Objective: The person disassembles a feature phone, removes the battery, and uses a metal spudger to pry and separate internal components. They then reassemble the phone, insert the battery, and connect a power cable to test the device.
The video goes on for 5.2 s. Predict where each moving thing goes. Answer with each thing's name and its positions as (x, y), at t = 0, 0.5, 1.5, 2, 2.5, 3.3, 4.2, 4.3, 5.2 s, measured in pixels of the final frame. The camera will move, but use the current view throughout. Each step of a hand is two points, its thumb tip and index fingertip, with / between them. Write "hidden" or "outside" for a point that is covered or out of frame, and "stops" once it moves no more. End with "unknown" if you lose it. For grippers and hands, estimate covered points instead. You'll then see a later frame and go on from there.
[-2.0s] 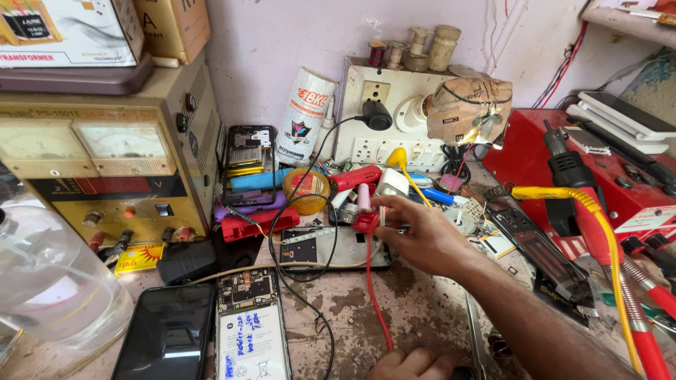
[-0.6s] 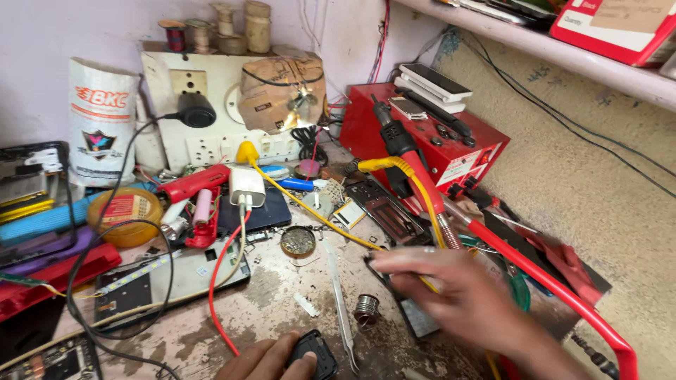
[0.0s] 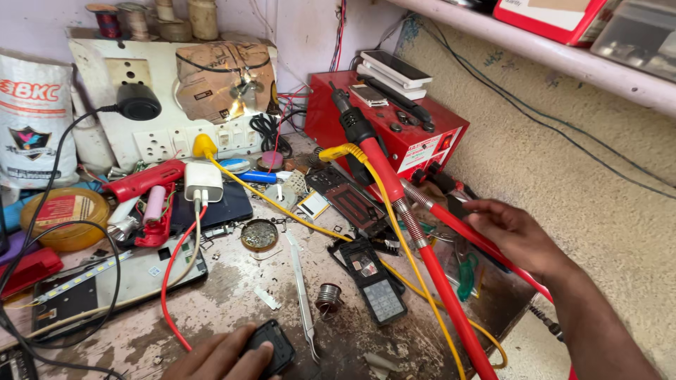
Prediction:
black feature phone: (269, 348) (318, 361) outside outside outside outside (313, 373) (313, 378) outside
small solder wire spool: (328, 297) (328, 297) (328, 297) (344, 308) (348, 295) hidden (359, 310) stops
left hand: (271, 368)/(265, 340) outside/(306, 367) outside outside outside/(320, 379) outside outside outside outside
right hand: (470, 221)/(462, 214) (360, 298)/(353, 278) (288, 282)/(284, 269) (331, 334)/(330, 311) (323, 302)/(329, 283) (345, 296)/(349, 252) (350, 327)/(344, 306) (358, 331)/(353, 311) outside

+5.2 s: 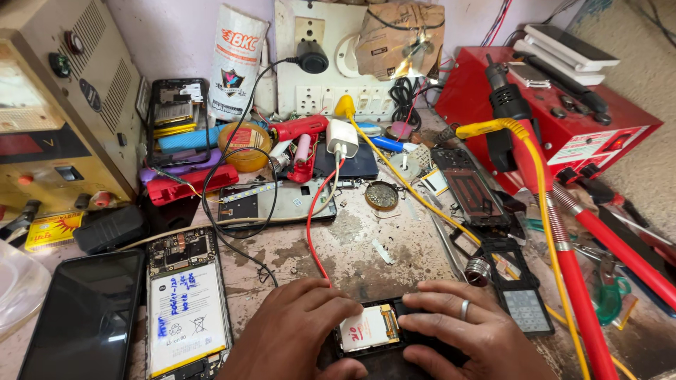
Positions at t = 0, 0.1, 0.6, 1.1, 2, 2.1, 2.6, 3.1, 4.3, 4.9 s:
black feature phone: (386, 325) (385, 325) (385, 326) (388, 325) (384, 327) (383, 327) (365, 331) (357, 330) (379, 328) (387, 326)
left hand: (361, 374)/(351, 307) (362, 376)/(353, 310) (361, 370)/(344, 311) (359, 366)/(341, 309) (355, 364)/(344, 310) (354, 364)/(342, 309) (345, 376)/(330, 266) (336, 373)/(323, 265) outside/(349, 294) (368, 332)/(360, 319)
right hand: (407, 354)/(405, 321) (404, 357)/(401, 324) (402, 355)/(402, 324) (417, 357)/(430, 326) (422, 353)/(411, 325) (421, 354)/(408, 325) (363, 353)/(350, 309) (349, 353)/(338, 314) (406, 361)/(394, 301) (400, 353)/(396, 287)

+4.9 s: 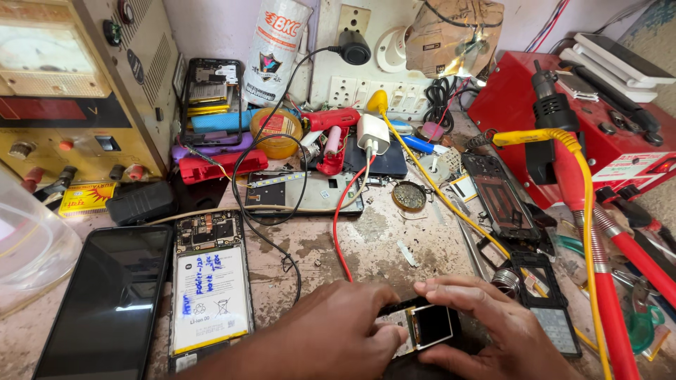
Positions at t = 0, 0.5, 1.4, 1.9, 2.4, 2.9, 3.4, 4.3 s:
black feature phone: (416, 327) (418, 238) (423, 258) (426, 259) (424, 261) (414, 256) (417, 255) (422, 267)
left hand: (398, 331)/(388, 318) (421, 259)/(420, 256) (417, 273)/(420, 270) (411, 264)/(421, 269) (413, 268)/(421, 272) (414, 268)/(411, 269) (416, 272)/(416, 266) (413, 284)/(418, 275)
right hand: (426, 357)/(428, 289) (435, 271)/(435, 235) (433, 268)/(416, 257) (430, 275)/(416, 255) (429, 276)/(412, 256) (417, 293)/(406, 265) (426, 284)/(409, 268) (431, 280)/(419, 270)

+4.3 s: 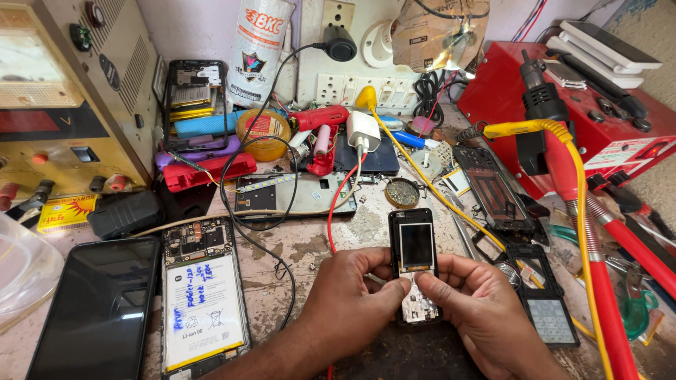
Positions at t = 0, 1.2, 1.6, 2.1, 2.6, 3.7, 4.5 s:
black feature phone: (415, 266) (422, 267) (420, 262) (415, 254) (386, 260) (381, 271) (383, 274)
metal tweezers: (467, 241) (467, 241) (467, 241) (467, 241) (467, 241) (479, 219) (520, 293)
left hand: (406, 284)/(411, 274) (416, 295)/(424, 280) (418, 287)/(420, 273) (420, 271)/(392, 222) (378, 222)/(394, 237) (364, 217)/(405, 242) (372, 223)/(396, 243)
right hand: (425, 278)/(413, 268) (429, 281)/(417, 272) (428, 277)/(416, 270) (420, 282)/(412, 255) (421, 289)/(419, 263) (480, 241)/(493, 216) (449, 291)/(474, 280)

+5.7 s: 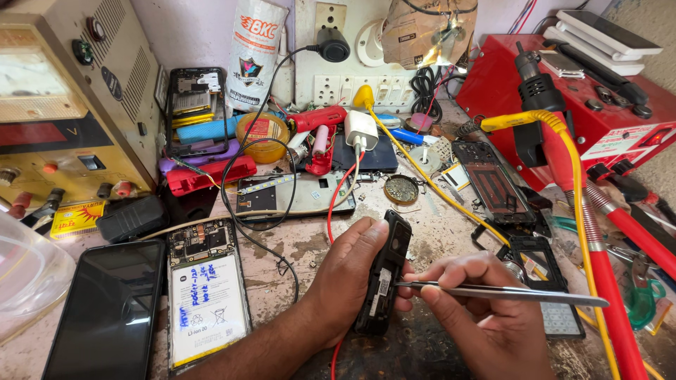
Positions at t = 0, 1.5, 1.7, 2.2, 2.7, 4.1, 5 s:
black feature phone: (384, 272) (385, 280) (387, 280) (386, 279) (382, 274) (389, 263) (402, 260)
metal tweezers: (502, 292) (484, 296) (481, 299) (473, 275) (513, 287) (463, 318) (459, 305)
left hand: (379, 224)/(396, 243) (389, 230)/(402, 250) (390, 231)/(404, 252) (390, 231)/(408, 250) (377, 220)/(398, 239) (379, 216)/(394, 214) (402, 235)/(389, 200)
right hand: (433, 295)/(448, 285) (432, 314)/(438, 303) (427, 321)/(436, 320) (423, 303)/(429, 299) (447, 293)/(463, 284) (434, 306)/(449, 286) (414, 322)/(434, 292)

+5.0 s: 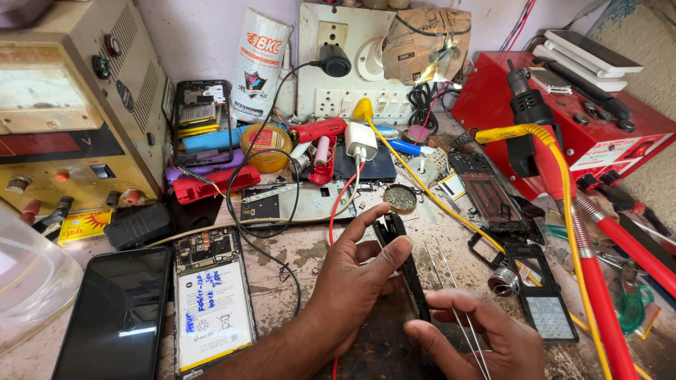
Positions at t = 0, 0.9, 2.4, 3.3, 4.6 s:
black feature phone: (404, 267) (412, 266) (412, 267) (416, 261) (414, 250)
metal tweezers: (458, 311) (545, 326) (504, 295) (532, 322) (470, 327)
left hand: (404, 243)/(390, 209) (414, 261)/(395, 213) (414, 258)/(392, 222) (409, 252)/(387, 225) (409, 250)/(380, 223)
right hand: (415, 328)/(434, 298) (505, 302)/(491, 274) (481, 275)/(467, 281) (489, 292)/(503, 292) (432, 299)/(460, 295)

